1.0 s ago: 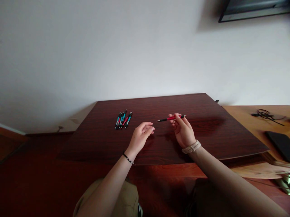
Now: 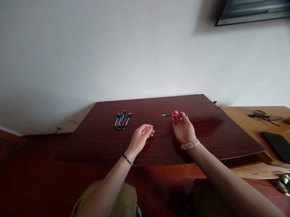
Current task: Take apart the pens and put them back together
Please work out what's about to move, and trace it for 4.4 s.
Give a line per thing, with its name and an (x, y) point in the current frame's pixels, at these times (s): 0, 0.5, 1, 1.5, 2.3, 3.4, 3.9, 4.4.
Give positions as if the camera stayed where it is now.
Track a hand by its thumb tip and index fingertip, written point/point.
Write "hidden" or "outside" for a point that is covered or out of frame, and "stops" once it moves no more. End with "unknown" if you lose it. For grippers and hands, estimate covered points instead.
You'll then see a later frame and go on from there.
right hand: (181, 113)/(183, 115) (193, 109)/(194, 112) (194, 112)/(194, 115) (195, 112)/(194, 116) (178, 109)/(179, 106) (177, 122)/(174, 120) (183, 122)/(176, 122) (182, 123)/(178, 121)

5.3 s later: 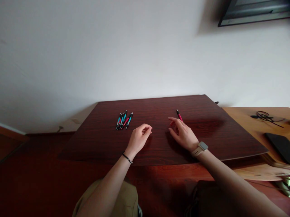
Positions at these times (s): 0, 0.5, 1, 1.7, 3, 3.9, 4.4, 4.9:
teal pen barrel: (129, 122) (129, 122) (130, 120) (153, 123) (157, 125) (157, 126) (156, 126) (158, 123)
black pen grip with silver tip: (132, 115) (132, 115) (133, 114) (162, 120) (168, 125) (168, 125) (167, 126) (168, 123)
left hand: (151, 129)/(153, 130) (127, 122)/(126, 122) (131, 124)/(129, 125) (145, 126)/(147, 126) (149, 127)/(151, 125) (150, 127)/(150, 127) (150, 126)/(150, 128) (148, 125)/(147, 123)
right hand: (171, 129)/(168, 119) (168, 133)/(168, 131) (167, 133)/(166, 133) (167, 131)/(165, 122) (170, 123)/(170, 125) (169, 124)/(169, 126) (168, 126)/(168, 125) (171, 123)/(170, 123)

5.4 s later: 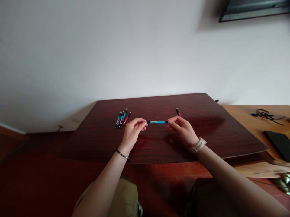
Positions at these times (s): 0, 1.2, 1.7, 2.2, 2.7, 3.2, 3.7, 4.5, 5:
left hand: (146, 123)/(146, 123) (146, 123)/(145, 124) (146, 122)/(146, 124) (146, 123)/(145, 124) (145, 122)/(144, 129) (145, 123)/(145, 127) (145, 121)/(144, 130) (146, 123)/(145, 128) (145, 121)/(143, 131)

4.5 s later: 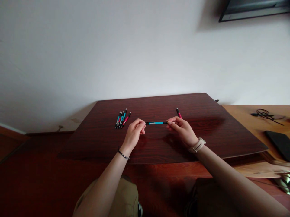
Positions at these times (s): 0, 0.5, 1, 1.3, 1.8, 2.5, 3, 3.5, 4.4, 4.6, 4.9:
teal pen barrel: (155, 123) (154, 124) (154, 124) (151, 122) (145, 121) (144, 116) (142, 120) (142, 123) stops
black pen grip with silver tip: (166, 122) (165, 122) (165, 123) (166, 122) (167, 122) (171, 118) stops
left hand: (145, 123)/(144, 128) (145, 121)/(142, 131) (144, 122)/(142, 129) (142, 120)/(140, 129) (135, 119)/(133, 127) (136, 118)/(136, 124) (134, 118)/(134, 119) (139, 120)/(138, 120) (140, 120)/(139, 120) (142, 121)/(140, 120) (142, 123)/(141, 121)
right hand: (169, 122)/(169, 123) (168, 122)/(168, 123) (169, 122)/(169, 123) (169, 121)/(169, 123) (170, 121)/(170, 122) (174, 118)/(174, 120) stops

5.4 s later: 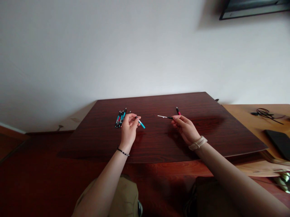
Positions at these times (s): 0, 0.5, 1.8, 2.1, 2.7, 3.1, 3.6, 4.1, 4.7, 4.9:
teal pen barrel: (141, 123) (142, 122) (147, 122) stops
black pen grip with silver tip: (171, 118) (171, 118) (160, 126) (158, 126) (153, 116) (147, 115) (144, 115) (145, 114) (146, 114) (147, 116)
thin white ink refill: (163, 116) (162, 116) (154, 127) (150, 129) (145, 121) hidden hidden hidden hidden hidden
small white plastic pen part: (163, 118) (163, 118) (163, 118) (163, 118) (163, 118) (162, 121) hidden hidden (151, 126) (151, 125)
left hand: (139, 118)/(136, 117) (140, 125)/(141, 123) (155, 128)/(155, 128) (157, 130)/(157, 128) (149, 121)/(149, 121) (145, 118)/(146, 121) (143, 118)/(144, 122) (143, 118)/(145, 122) (145, 118)/(145, 122) (145, 119)/(147, 123)
right hand: (174, 117)/(173, 119) (174, 117)/(173, 119) (163, 125)/(163, 126) (161, 126)/(160, 126) (163, 121)/(159, 115) (164, 121)/(159, 121) (162, 122)/(161, 124) (154, 124)/(152, 124) (151, 127)/(149, 124) (153, 123)/(151, 119)

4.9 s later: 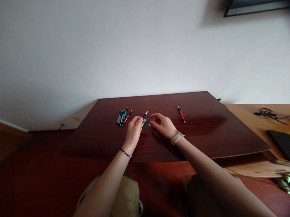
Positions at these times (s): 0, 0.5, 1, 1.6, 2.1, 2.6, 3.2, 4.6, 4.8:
black pen grip with silver tip: (145, 115) (156, 120) (166, 115) (165, 118) (168, 117) (168, 117) (170, 118) (166, 122) (167, 122)
left hand: (144, 118)/(145, 122) (155, 125)/(155, 127) (154, 125)/(155, 128) (154, 125)/(155, 128) (154, 125)/(156, 128) (154, 125)/(154, 128) (156, 130)/(157, 130) (154, 133)/(154, 133) (154, 132)/(153, 134)
right hand: (151, 122)/(150, 118) (158, 120)/(158, 121) (168, 112)/(169, 114) (158, 120)/(157, 119) (159, 118)/(159, 119) (160, 118)/(160, 120) (161, 117)/(162, 121) (163, 125)/(162, 124) (163, 124)/(162, 123)

